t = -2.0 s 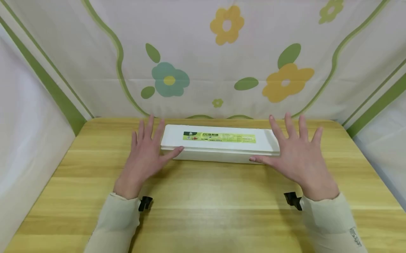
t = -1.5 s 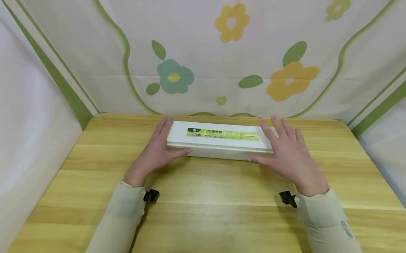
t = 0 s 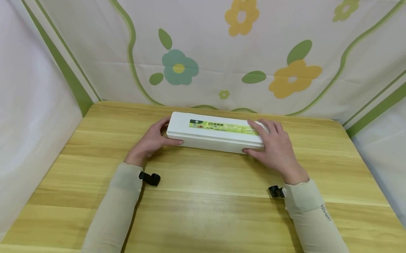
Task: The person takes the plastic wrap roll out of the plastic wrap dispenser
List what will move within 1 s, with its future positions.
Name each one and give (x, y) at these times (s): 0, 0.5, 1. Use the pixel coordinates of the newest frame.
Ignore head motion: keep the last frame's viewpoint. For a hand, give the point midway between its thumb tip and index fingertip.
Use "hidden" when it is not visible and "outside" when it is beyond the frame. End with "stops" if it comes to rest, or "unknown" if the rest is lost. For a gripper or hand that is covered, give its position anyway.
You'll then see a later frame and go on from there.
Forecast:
right hand: (247, 137) (247, 137) (229, 135)

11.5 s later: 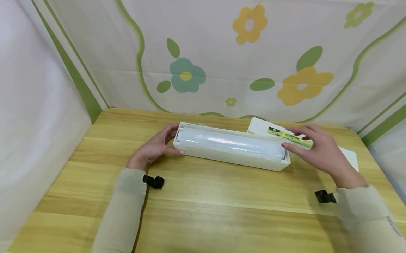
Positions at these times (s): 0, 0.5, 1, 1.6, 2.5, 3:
right hand: (287, 140) (261, 149) (259, 150) (261, 148) (251, 144) (253, 143)

